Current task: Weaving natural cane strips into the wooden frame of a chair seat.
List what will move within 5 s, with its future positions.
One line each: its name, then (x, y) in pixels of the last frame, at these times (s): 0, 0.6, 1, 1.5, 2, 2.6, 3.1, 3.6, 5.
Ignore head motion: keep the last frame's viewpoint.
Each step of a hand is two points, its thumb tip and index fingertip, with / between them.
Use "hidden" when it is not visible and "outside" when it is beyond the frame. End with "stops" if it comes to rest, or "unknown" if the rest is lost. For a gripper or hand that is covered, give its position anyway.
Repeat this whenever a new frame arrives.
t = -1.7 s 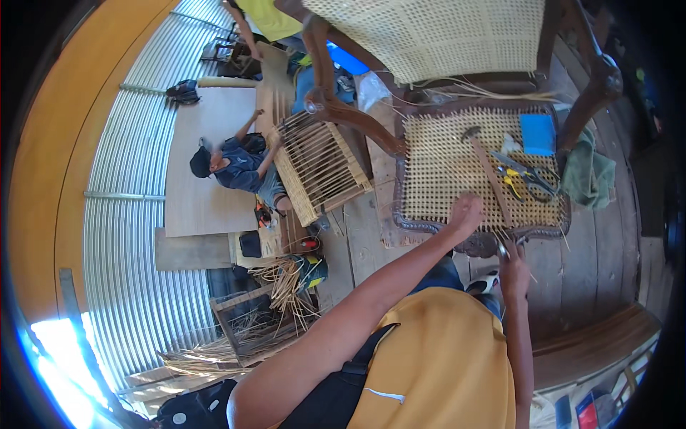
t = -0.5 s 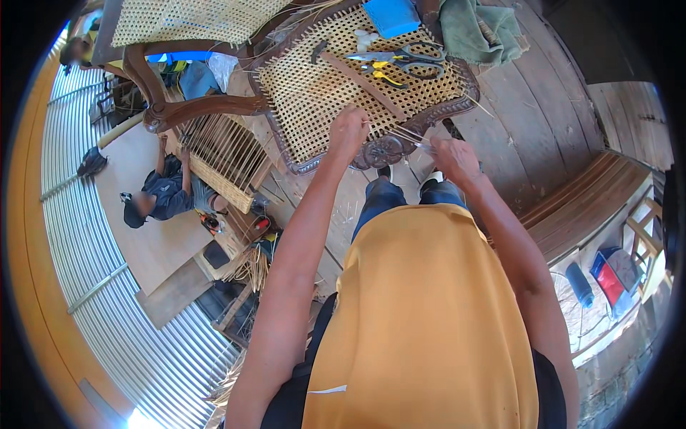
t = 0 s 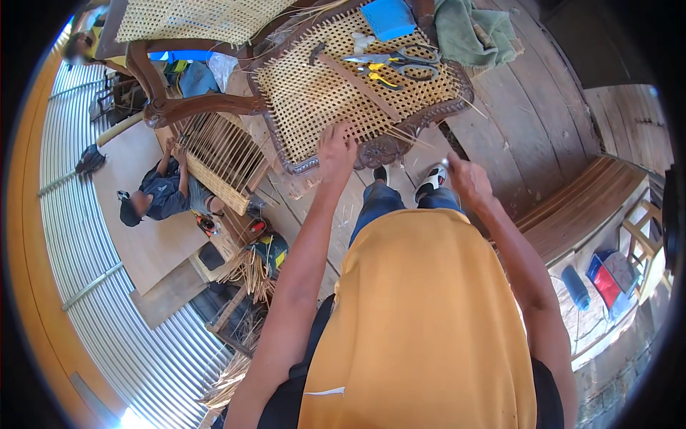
large dark-handled scissors: (397, 62) (397, 62) (397, 62) (397, 62) (409, 61) (464, 116) (462, 134) (447, 125) (446, 118)
slim metal weaving tool: (445, 163) (455, 158) (507, 175) hidden hidden hidden hidden hidden hidden
left hand: (349, 136)/(348, 125) (324, 186)/(324, 180) (329, 200)/(330, 198) (316, 207)/(319, 205) (366, 192)/(372, 189) (426, 153)/(430, 152) (408, 141)/(415, 141) (408, 142)/(410, 140) (408, 141)/(406, 138)
right hand: (448, 168)/(452, 167) (451, 165)/(458, 162) (494, 168)/(504, 180) (461, 115)/(468, 119) (437, 68)/(432, 53) (475, 129)/(491, 127) (481, 149)/(492, 132) (463, 136)/(481, 119) (458, 131)/(466, 113)

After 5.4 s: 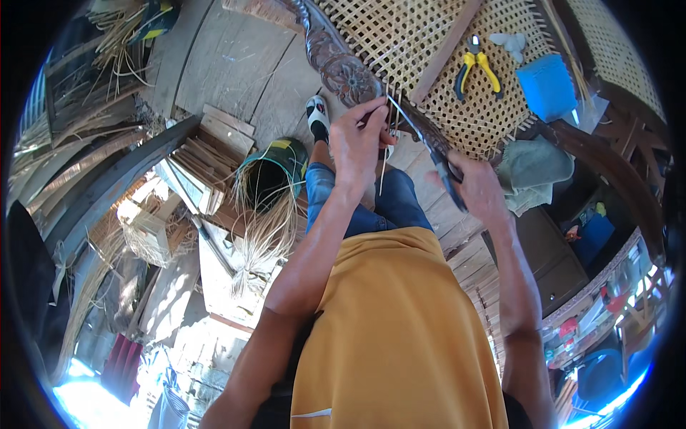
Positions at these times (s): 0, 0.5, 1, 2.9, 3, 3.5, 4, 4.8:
large dark-handled scissors: (437, 157) (496, 126) (504, 138) stops
slim metal weaving tool: hidden hidden (358, 108) outside outside outside outside outside
thin cane strip: (386, 156) (248, 159) (162, 42) hidden hidden outside outside outside
left hand: (379, 111)/(381, 105) (244, 134)/(250, 129) outside outside outside outside stops
right hand: (431, 180)/(452, 176) (487, 150)/(502, 155) (290, 110)/(290, 101) outside outside outside outside outside

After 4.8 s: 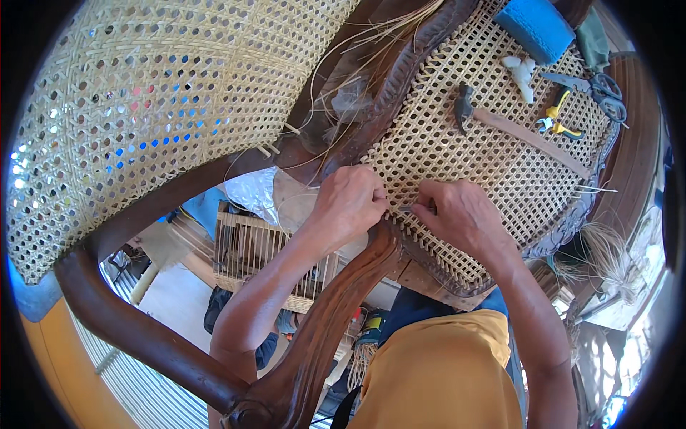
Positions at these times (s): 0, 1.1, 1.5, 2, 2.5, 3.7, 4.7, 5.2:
slim metal weaving tool: (408, 208) (409, 209) (410, 210) (410, 223) (413, 225) hidden (434, 188) (425, 200)
thin cane strip: (390, 207) (303, 180) (305, 178) (307, 177) (310, 176) (387, 202) (373, 204) (411, 197)
left hand: (379, 201)/(374, 199) (381, 202)/(379, 200) (381, 199)/(378, 196) (386, 199)/(381, 194) (380, 198)/(382, 192) (386, 201)/(378, 200) (370, 199)/(363, 191) (411, 203)/(405, 194)
right hand: (420, 210)/(432, 205) (423, 208)/(433, 203) (423, 211)/(433, 206) (422, 224)/(425, 222) (419, 219)/(421, 218) (433, 201)/(451, 200) (431, 202)/(443, 200) (452, 221)/(472, 215)

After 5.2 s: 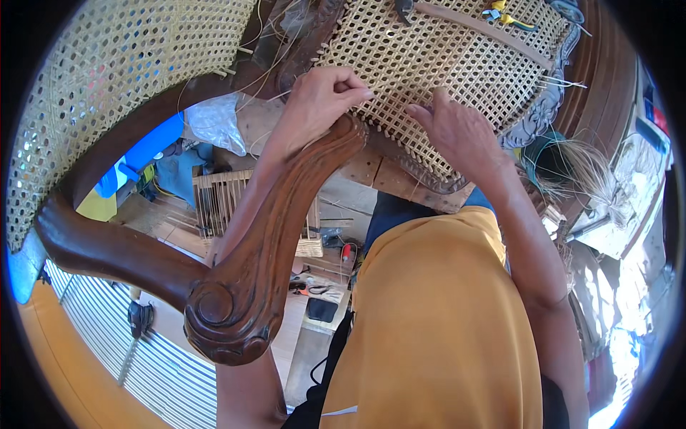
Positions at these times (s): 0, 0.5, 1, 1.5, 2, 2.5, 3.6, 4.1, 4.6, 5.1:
slim metal weaving tool: (385, 98) (377, 110) (370, 109) hidden hidden hidden hidden hidden (385, 108) (391, 104)
thin cane strip: (370, 93) (358, 103) (360, 106) (325, 99) (288, 93) (339, 107) (285, 94) (382, 98) (279, 95) (368, 100)
left hand: (370, 97)/(364, 93) (347, 97)/(337, 97) (353, 100)/(344, 96) (354, 105)/(344, 98) (391, 103)/(394, 93) (347, 87)/(340, 81) (378, 99)/(376, 83) (371, 95)/(361, 93) (358, 96)/(352, 92) (365, 101)/(358, 95)
right hand: (416, 112)/(436, 106) (393, 113)/(401, 113) (378, 105)/(387, 106) (395, 104)/(418, 107) (423, 104)/(447, 110) (421, 109)/(450, 117) (421, 104)/(452, 112) (394, 104)/(415, 112) (392, 106)/(404, 106) (382, 101)/(403, 101)

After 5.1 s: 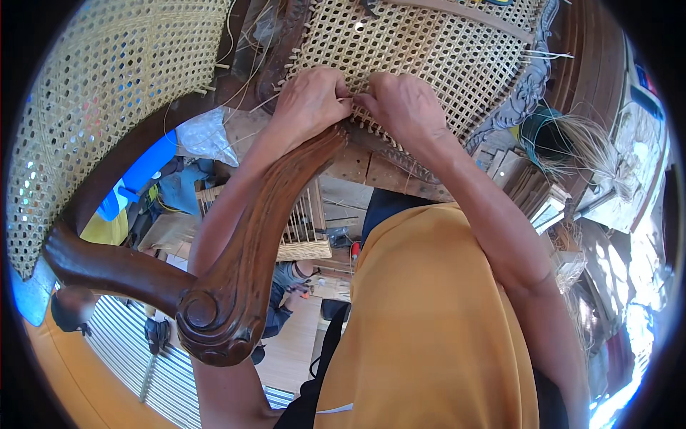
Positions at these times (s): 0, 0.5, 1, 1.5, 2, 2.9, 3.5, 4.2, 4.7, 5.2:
slim metal weaving tool: (370, 99) (376, 94) (380, 90) (480, 84) (474, 86) (463, 89) (374, 96) (331, 98) (347, 76) (327, 78)
thin cane strip: (348, 99) (303, 115) (315, 112) (292, 118) (309, 112) (310, 116) (311, 120) (310, 122) (316, 105) (323, 109)
left hand: (345, 100)/(338, 94) (289, 100)/(285, 101) (311, 120)/(298, 118) (269, 128)/(261, 131) (299, 120)/(288, 127) (317, 116)/(322, 104) (288, 127)/(286, 127) (293, 118)/(287, 115) (305, 115)/(301, 113) (318, 119)/(313, 111)
right hand: (362, 97)/(384, 94) (389, 104)/(394, 89) (380, 101)/(386, 90) (479, 89)/(496, 86) (524, 84)/(540, 90) (438, 95)/(441, 92) (358, 102)/(353, 95) (322, 116)/(320, 109) (329, 104)/(337, 105) (337, 101)/(350, 93)

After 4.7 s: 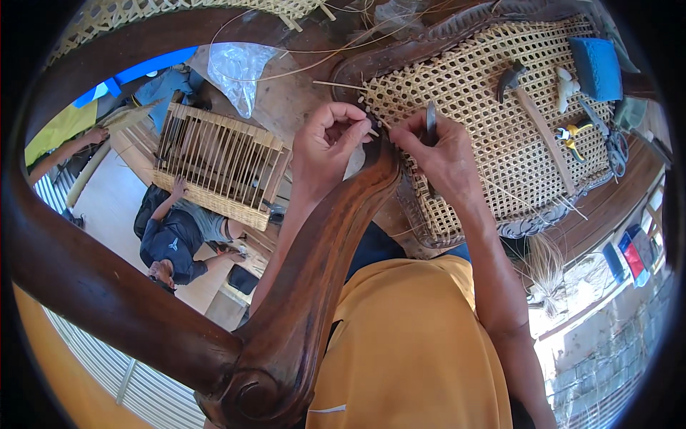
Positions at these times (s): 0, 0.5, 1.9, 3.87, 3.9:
slim metal weaving tool: (431, 120) (406, 103) (401, 102) (492, 169) (492, 170)
left hand: (364, 124)/(360, 117) (369, 133)/(369, 122) (373, 141)/(383, 128) (362, 137)/(383, 127) (362, 137)/(384, 127)
right hand: (396, 131)/(400, 135) (402, 132)/(414, 130) (396, 130)/(411, 136) (470, 177)/(479, 183) (470, 176)/(480, 184)

